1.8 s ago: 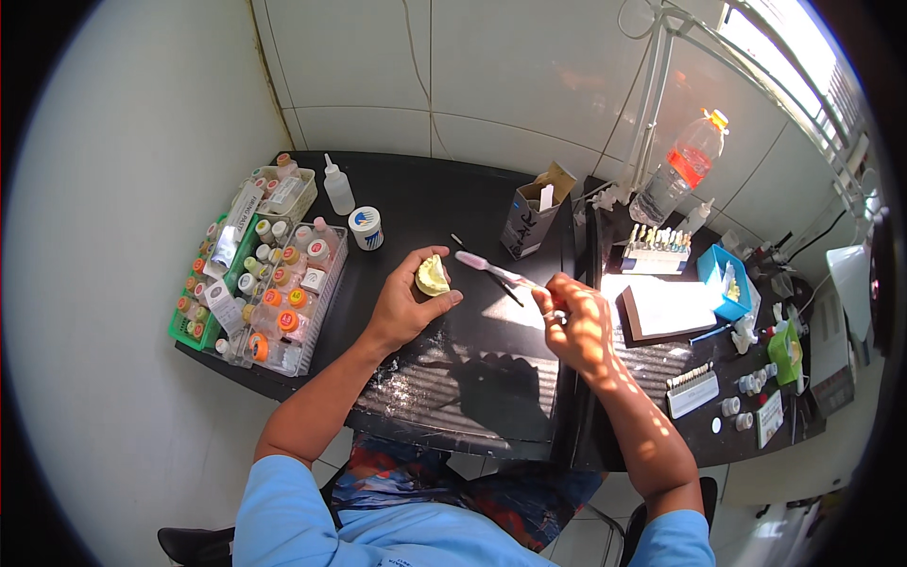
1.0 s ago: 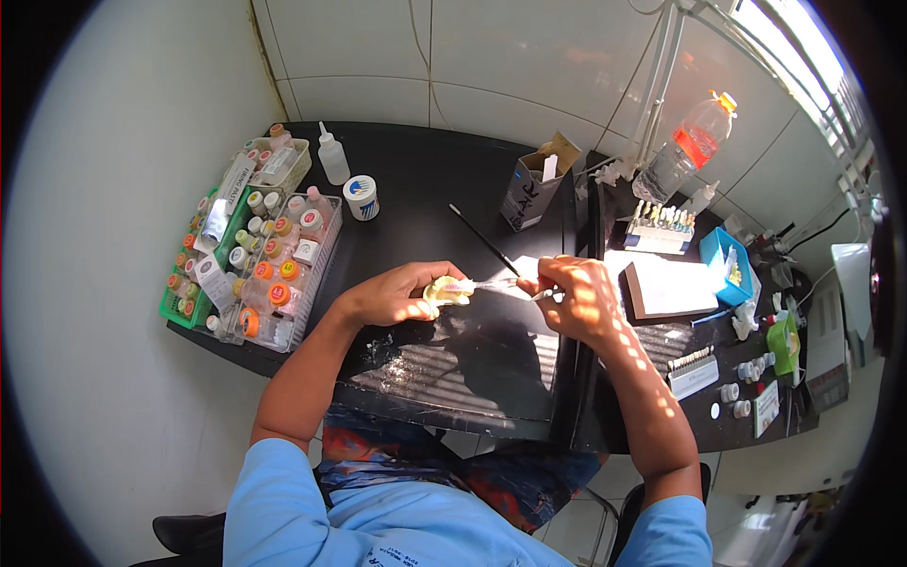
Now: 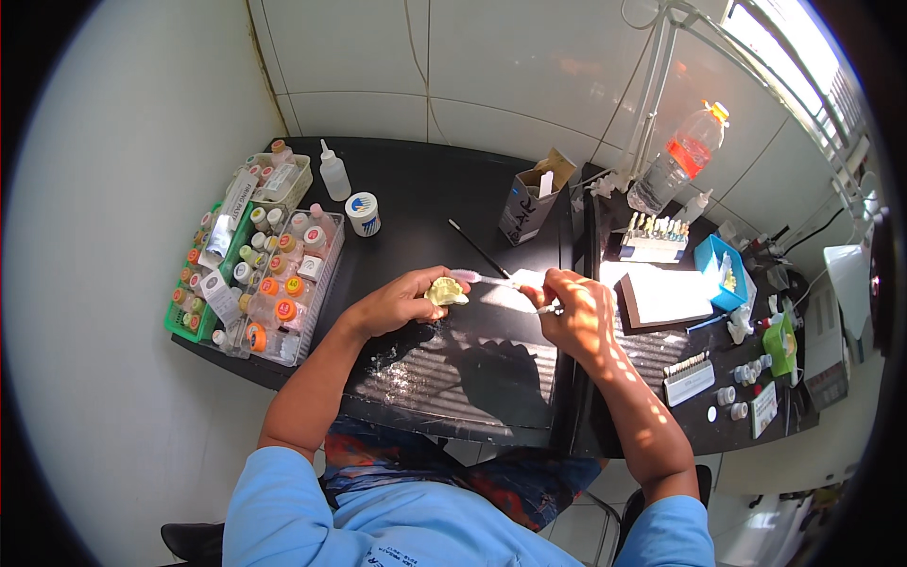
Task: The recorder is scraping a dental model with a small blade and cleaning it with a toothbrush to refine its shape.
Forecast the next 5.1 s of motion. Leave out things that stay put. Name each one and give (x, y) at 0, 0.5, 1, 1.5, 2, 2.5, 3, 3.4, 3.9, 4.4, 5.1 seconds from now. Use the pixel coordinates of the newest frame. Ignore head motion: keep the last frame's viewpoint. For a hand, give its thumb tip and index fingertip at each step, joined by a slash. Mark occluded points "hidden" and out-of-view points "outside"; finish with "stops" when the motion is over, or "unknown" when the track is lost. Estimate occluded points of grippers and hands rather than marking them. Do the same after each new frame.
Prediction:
yellow dental model: (445, 292) (431, 263) (406, 313) (408, 304) (400, 311) (408, 327) (404, 317) (400, 311) (402, 320) (397, 320) (391, 326)
red and white toothbrush: (505, 282) (545, 242) (496, 333) (497, 327) (481, 331) (448, 341) (447, 339) (478, 328) (496, 342) (489, 333) (486, 333)
small scraping blade: (548, 308) (577, 282) (537, 323) (503, 356) (517, 375) (486, 378) (481, 379) (496, 388) (504, 377) (505, 367) (497, 376)
left hand: (444, 315)/(469, 291) (434, 285)/(454, 260) (412, 327)/(410, 279) (405, 309)/(415, 292) (393, 305)/(418, 298) (413, 327)/(425, 322) (402, 310)/(414, 309) (391, 297)/(408, 297) (393, 305)/(423, 296) (401, 336)/(419, 300) (369, 313)/(406, 313)
right hand: (523, 290)/(551, 300) (563, 258)/(578, 265) (519, 389)/(518, 355) (512, 368)/(515, 340) (501, 352)/(496, 357) (472, 356)/(476, 361) (467, 356)/(474, 362) (489, 364)/(490, 361) (509, 383)/(516, 362) (507, 371)/(508, 356) (473, 378)/(490, 356)

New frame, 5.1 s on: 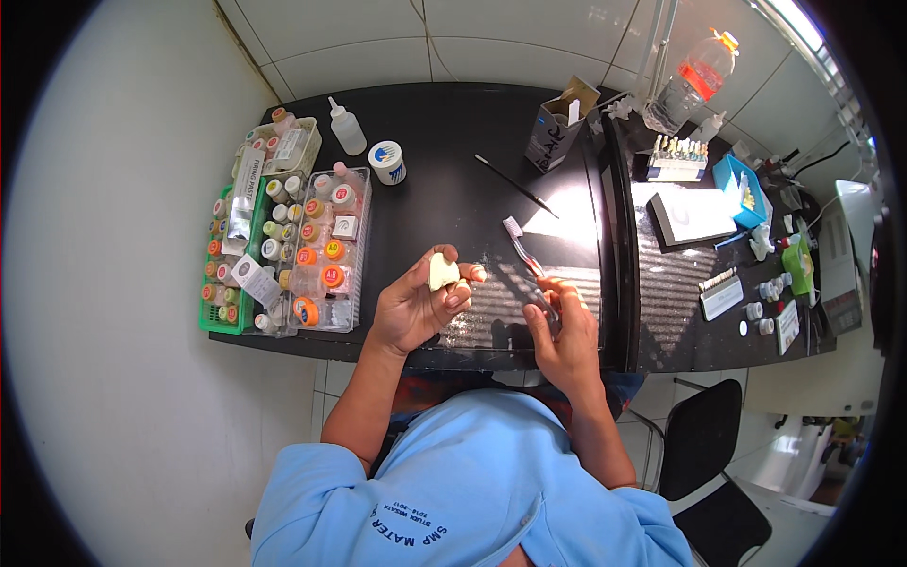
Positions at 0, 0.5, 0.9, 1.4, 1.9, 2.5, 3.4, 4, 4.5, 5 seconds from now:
yellow dental model: (442, 271) (466, 305) (469, 308) (451, 304) (409, 316) (428, 315) (432, 321) stops
small scraping blade: (550, 303) (541, 320) (533, 318) (515, 304) (488, 319) (475, 314) (461, 336) stops
left hand: (419, 262)/(454, 254) (488, 333)/(467, 287) (483, 331)/(476, 282) (478, 325)/(456, 279) (452, 340)/(409, 290) (451, 325)/(433, 290) (460, 342)/(437, 300) stops
right hand: (527, 308)/(540, 285) (500, 321)/(494, 315) (486, 317)/(479, 318) (513, 317)/(517, 303) (499, 327)/(496, 312) (488, 321)/(483, 308) (479, 341)/(472, 328) stops

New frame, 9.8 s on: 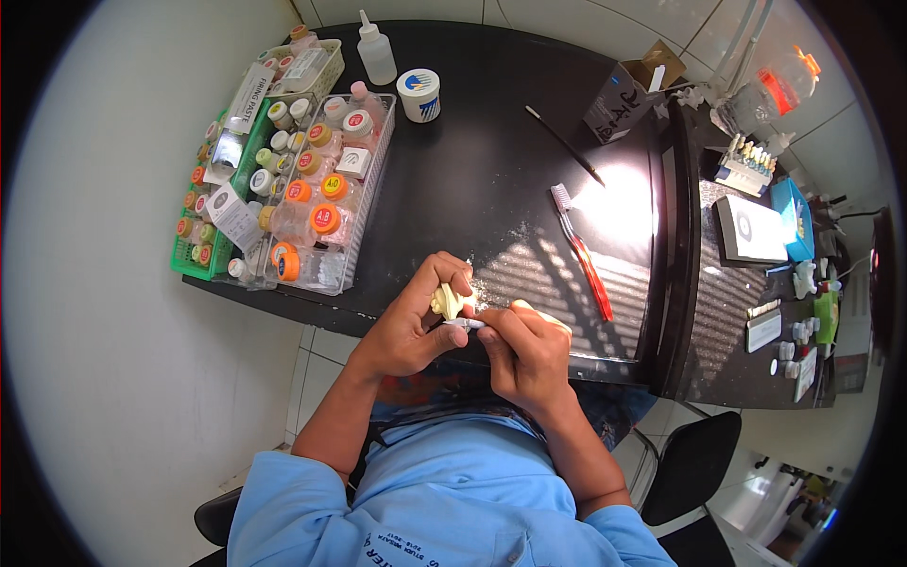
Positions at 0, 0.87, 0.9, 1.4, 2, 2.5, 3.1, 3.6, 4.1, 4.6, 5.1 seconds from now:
small scraping blade: (469, 323) (478, 329) (477, 329) (477, 328) (478, 330) (478, 326) (477, 323) (476, 324) (475, 318) (486, 319) (488, 319)
left hand: (470, 343)/(466, 285) (484, 337)/(465, 309) (485, 337)/(464, 310) (487, 345)/(471, 300) (489, 349)/(474, 301) (490, 342)/(467, 312) (492, 335)/(464, 309) (492, 336)/(465, 307) (490, 330)/(462, 313) (482, 334)/(470, 279) (471, 321)/(481, 268)
right hand: (475, 330)/(473, 310) (477, 333)/(487, 328) (477, 333)/(487, 328) (480, 333)/(490, 330) (491, 330)/(493, 329) (480, 330)/(489, 326) (485, 329)/(491, 324) (481, 331)/(490, 329) (491, 324)/(491, 320) (490, 322)/(494, 314) (492, 321)/(495, 313)

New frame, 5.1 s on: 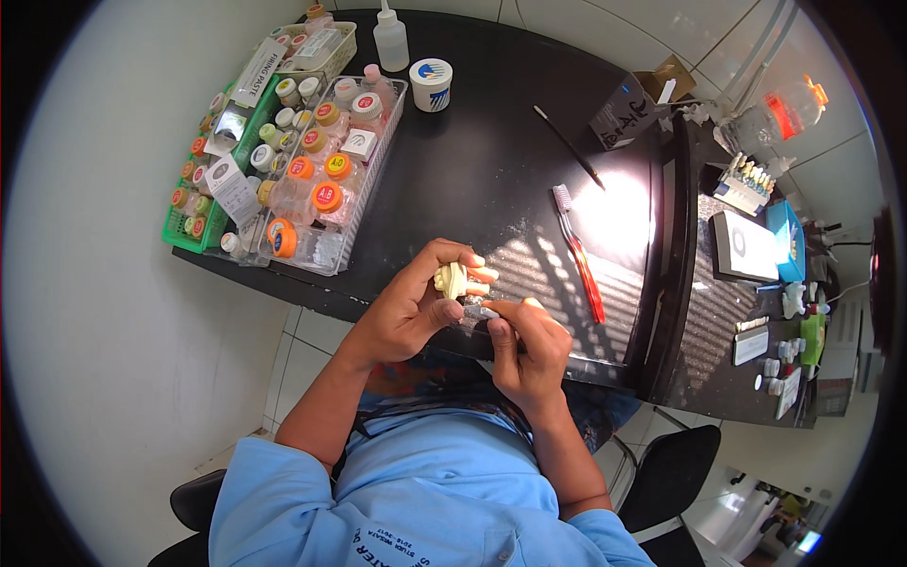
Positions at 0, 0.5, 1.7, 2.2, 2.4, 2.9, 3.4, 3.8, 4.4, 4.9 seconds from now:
yellow dental model: (451, 279) (448, 295) (447, 298) (446, 296) (447, 296) (447, 296) (448, 298) (446, 301) (446, 305) (452, 296)
left hand: (466, 312)/(479, 261) (473, 346)/(470, 283) (477, 328)/(469, 291) (483, 326)/(468, 289) (487, 333)/(468, 286) (487, 333)/(468, 287) (486, 328)/(467, 292) (486, 326)/(467, 296) (488, 328)/(469, 293) (484, 337)/(480, 284)

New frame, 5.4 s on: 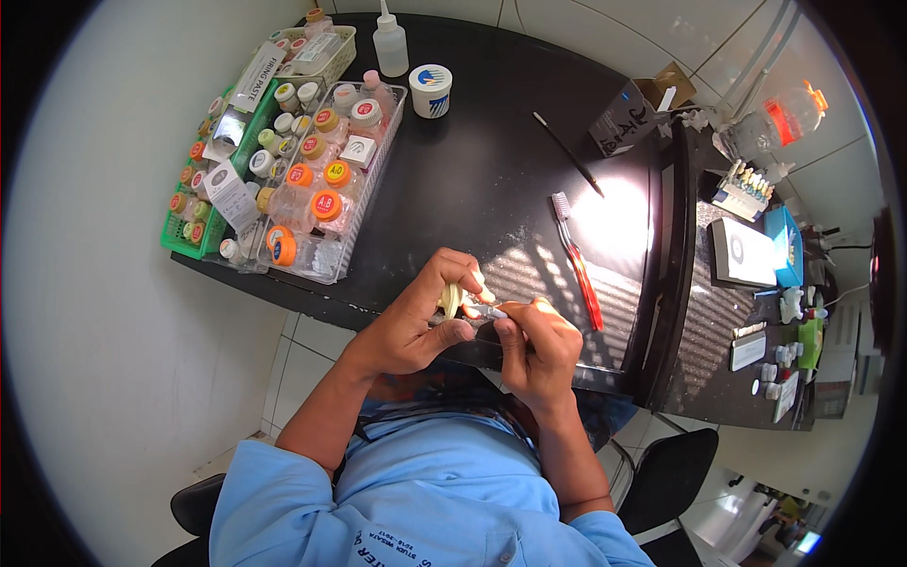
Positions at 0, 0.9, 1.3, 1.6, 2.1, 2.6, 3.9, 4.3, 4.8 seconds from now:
small scraping blade: (488, 312) (474, 321) stops
left hand: (474, 335)/(476, 286) (478, 349)/(464, 259) (477, 344)/(476, 279) (476, 341)/(477, 286) (470, 335)/(476, 282) (471, 332)/(473, 288) (475, 337)/(472, 283) (475, 334)/(474, 290) (479, 329)/(471, 296)
right hand: (489, 318)/(498, 314) (477, 328)/(488, 320) (476, 330)/(487, 322) (484, 327)/(487, 318) (475, 331)/(486, 320) (475, 327)/(486, 318) (475, 329)/(488, 324) (484, 326)/(492, 320) (485, 324)/(492, 318)

